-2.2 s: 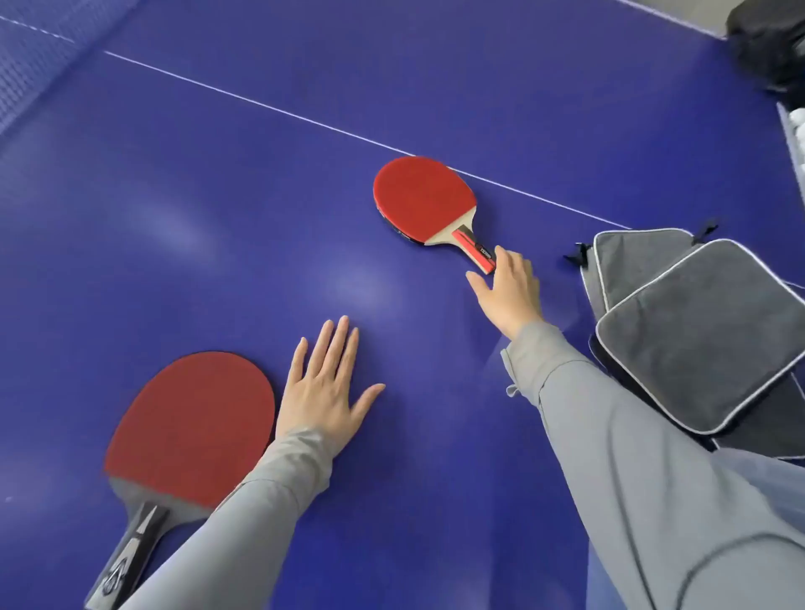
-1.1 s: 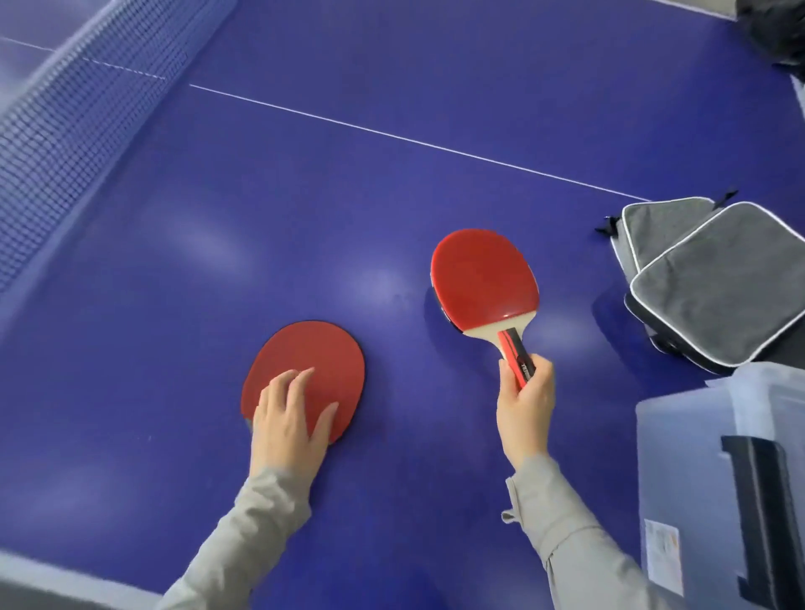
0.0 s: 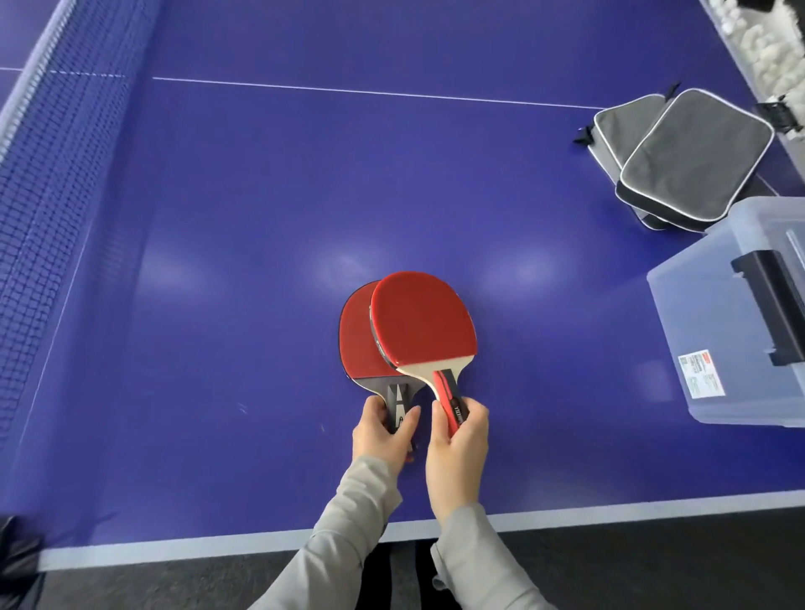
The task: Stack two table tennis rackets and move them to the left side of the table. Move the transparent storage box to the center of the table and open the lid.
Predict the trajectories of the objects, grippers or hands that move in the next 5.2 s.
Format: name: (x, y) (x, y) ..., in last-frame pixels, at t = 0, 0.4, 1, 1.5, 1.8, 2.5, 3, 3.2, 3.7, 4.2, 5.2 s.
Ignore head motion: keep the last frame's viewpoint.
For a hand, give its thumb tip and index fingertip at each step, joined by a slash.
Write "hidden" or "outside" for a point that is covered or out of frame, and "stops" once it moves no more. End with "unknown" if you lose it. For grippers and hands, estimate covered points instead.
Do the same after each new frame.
red table tennis racket with red-and-black handle: (426, 336) (408, 341) (401, 342) (265, 348) (142, 377) (136, 383) stops
red table tennis racket with gray-and-black handle: (362, 346) (349, 344) (342, 345) (185, 364) (44, 402) hidden hidden hidden hidden hidden hidden
left hand: (416, 412)/(393, 420) (399, 430)/(404, 409) (405, 406)/(394, 411) (259, 416)/(259, 424) (129, 451)/(135, 454) (109, 465)/(105, 467) (213, 464)/(167, 427) (305, 438)/(262, 382) (493, 398)/(472, 330) (800, 423)/(762, 346) outside/(719, 264)
right hand: (439, 401)/(450, 400) (400, 424)/(417, 412) (437, 450)/(456, 412) (431, 442)/(452, 396) (431, 442)/(452, 395) (432, 441)/(452, 394) (435, 439)/(457, 394) (452, 440)/(476, 395) (603, 434)/(632, 388) outside outside

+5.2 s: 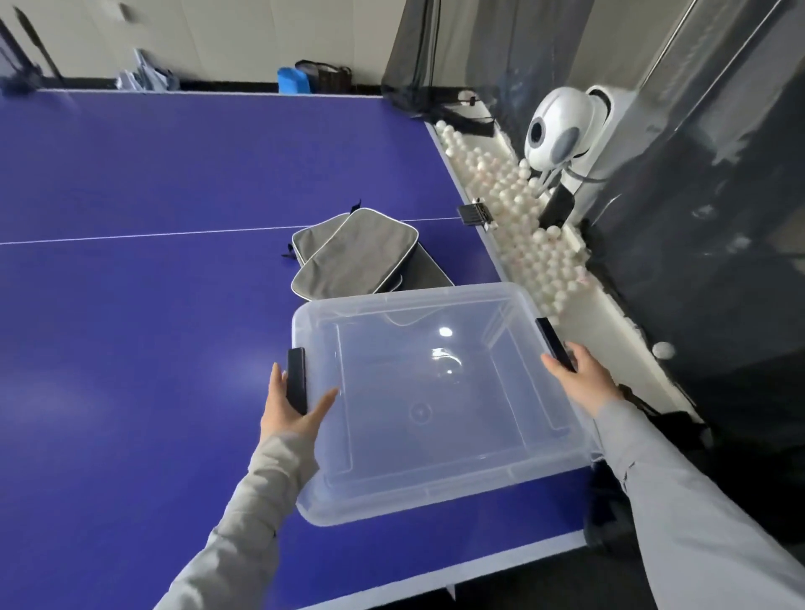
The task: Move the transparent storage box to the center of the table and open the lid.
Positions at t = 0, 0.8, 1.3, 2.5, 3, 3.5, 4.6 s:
transparent storage box lid: (434, 392) (434, 392) (434, 392) (445, 376) (383, 353) (197, 347) (155, 305)
left hand: (335, 390)/(277, 362) (332, 409)/(319, 381) (322, 407)/(309, 392) (345, 423)/(283, 395) (284, 429)/(202, 410) (64, 416)/outside (73, 331)/(36, 322)
right hand: (542, 356)/(562, 344) (537, 358)/(534, 353) (540, 360)/(539, 351) (551, 375)/(570, 343) (485, 339)/(503, 309) (323, 334)/(355, 304) (231, 308)/(266, 298)

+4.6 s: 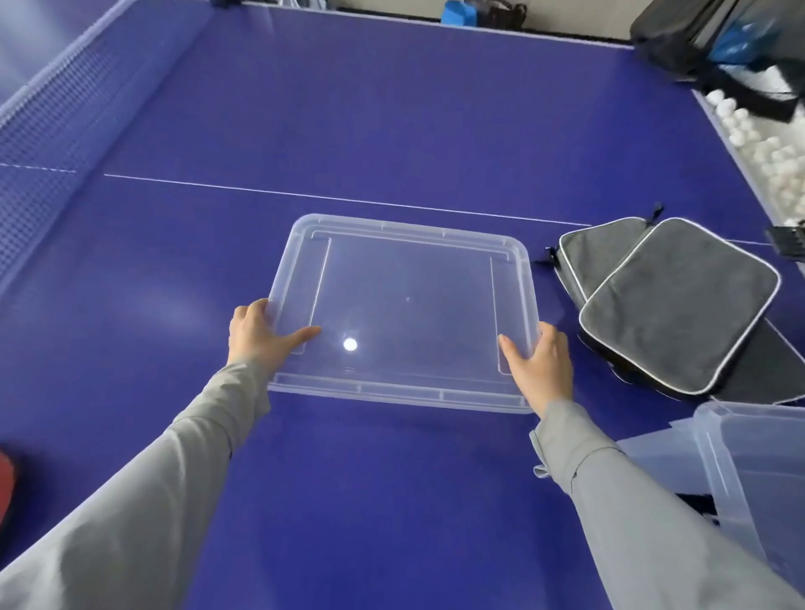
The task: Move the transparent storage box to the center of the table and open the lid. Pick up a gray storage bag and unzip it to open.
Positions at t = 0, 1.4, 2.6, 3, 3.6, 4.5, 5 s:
gray zippered storage bag with white piping: (679, 306) (679, 306) (679, 306) (678, 304) (778, 257) (187, 478) outside
left hand: (318, 328)/(272, 303) (323, 439)/(278, 392) (734, 380)/(707, 419) (740, 385)/(718, 427) (738, 377)/(718, 425) (113, 415)/(97, 381) outside
right hand: (502, 336)/(538, 327) (497, 416)/(539, 381) outside (730, 293)/(734, 314) outside (316, 430)/(336, 382) outside

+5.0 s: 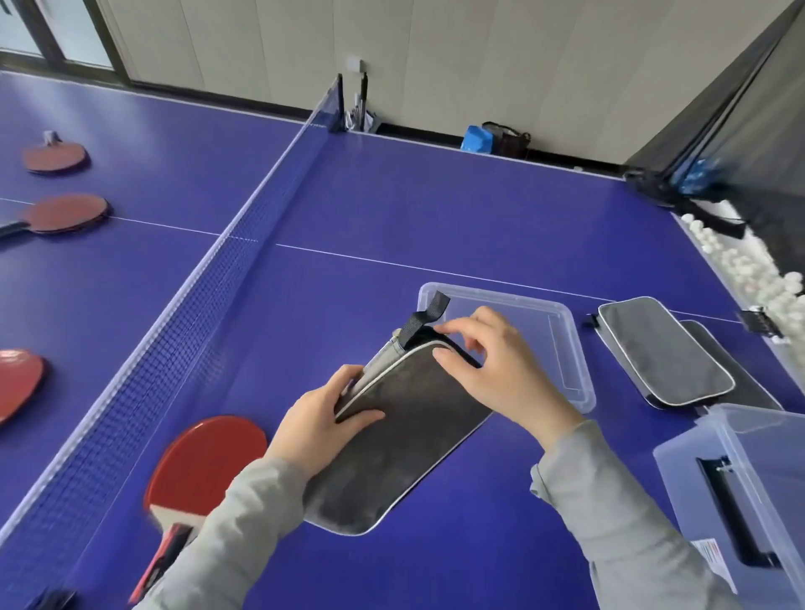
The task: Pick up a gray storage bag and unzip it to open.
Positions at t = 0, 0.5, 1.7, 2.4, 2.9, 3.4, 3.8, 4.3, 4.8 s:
gray zippered storage bag with white piping: (396, 434) (377, 444) (367, 405) (373, 393) (396, 405) (444, 445) (442, 460) (419, 491) (415, 507)
left hand: (383, 413)/(368, 380) (392, 425)/(391, 388) (320, 369)/(309, 372) (333, 392)/(316, 410) (351, 391)/(349, 391) (423, 428)/(378, 395) (458, 451)/(446, 406) (312, 496)/(310, 458) (315, 511)/(294, 469)
right hand: (437, 344)/(432, 334) (435, 384)/(441, 388) (477, 444)/(476, 451) (415, 509)/(416, 516) (527, 447)/(509, 450) (494, 443)/(472, 428) (444, 483)/(443, 450) (526, 524)/(524, 493) (514, 553)/(531, 528)

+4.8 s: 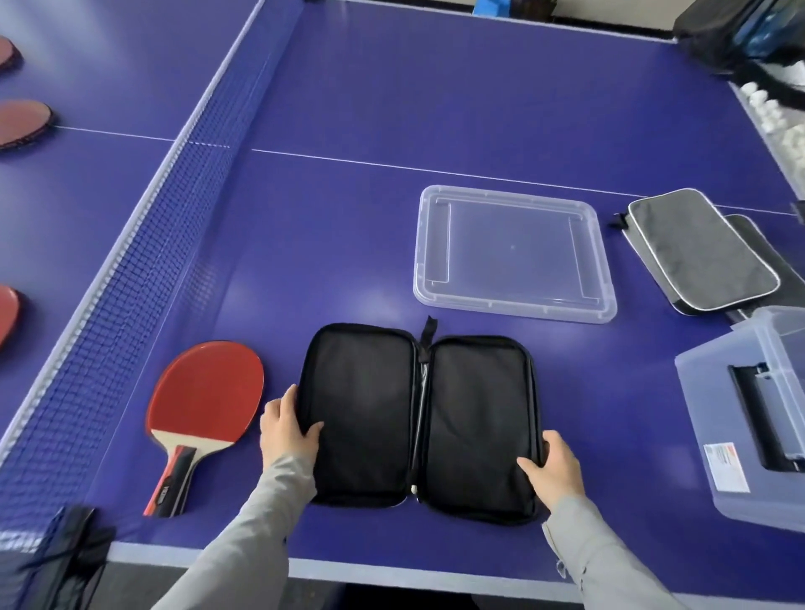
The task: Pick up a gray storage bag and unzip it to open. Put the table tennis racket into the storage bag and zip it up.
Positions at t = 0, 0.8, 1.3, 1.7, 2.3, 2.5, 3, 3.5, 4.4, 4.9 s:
red table tennis racket with red-and-black handle: (203, 406) (202, 405) (202, 402) (221, 386) (465, 392) (488, 399) (491, 403) (488, 401) (479, 398) (479, 399)
red table tennis racket with gray-and-black handle: hidden hidden hidden (162, 396) (408, 388) (431, 396) (438, 404) (440, 393) hidden hidden
left hand: (319, 428)/(294, 390) (206, 475)/(165, 473) (201, 464)/(176, 482) (216, 445)/(195, 473) (454, 449)/(434, 463) (481, 454)/(462, 464) (496, 467)/(467, 465) (464, 404)/(427, 388) (455, 420)/(435, 395) (293, 472)/(273, 466)
right hand: (520, 460)/(538, 436) (524, 475)/(544, 435) (523, 477)/(543, 434) (523, 475)/(545, 432) (532, 475)/(544, 428) (531, 475)/(540, 426) (535, 460)/(544, 426) (527, 409)/(534, 386) (520, 400)/(527, 376) (531, 477)/(539, 443)

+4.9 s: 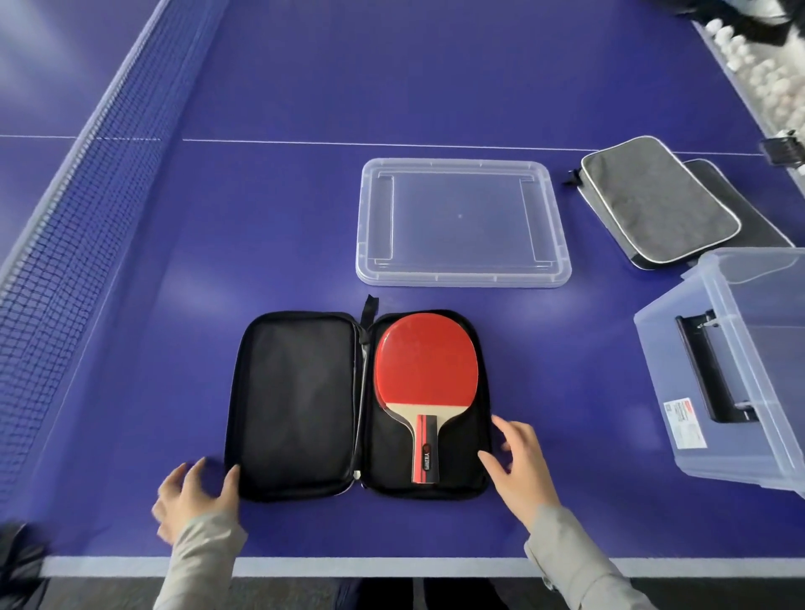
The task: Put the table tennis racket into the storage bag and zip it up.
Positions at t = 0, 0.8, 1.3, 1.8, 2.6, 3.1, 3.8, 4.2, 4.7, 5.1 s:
gray zippered storage bag with white piping: (358, 405) (425, 390) (435, 399) (446, 403) (419, 338) (399, 358) (381, 386) (357, 419) (340, 443) (342, 401)
left hand: (233, 469)/(214, 465) (483, 482)/(471, 436) (395, 377)/(366, 372) (421, 375)/(397, 369) (391, 330)/(352, 356) (360, 348)/(322, 361) (330, 378)/(311, 330) (334, 410)/(326, 333) (351, 421)/(353, 341) (329, 381)/(314, 325)
right hand: (481, 452)/(490, 417) (458, 386)/(473, 386) (479, 395)/(495, 362) (493, 390)/(500, 363) (471, 433)/(475, 438) (507, 420)/(515, 427) (470, 343)/(470, 343) (469, 301)/(470, 298) (398, 317)/(390, 318) (391, 331)/(403, 278)

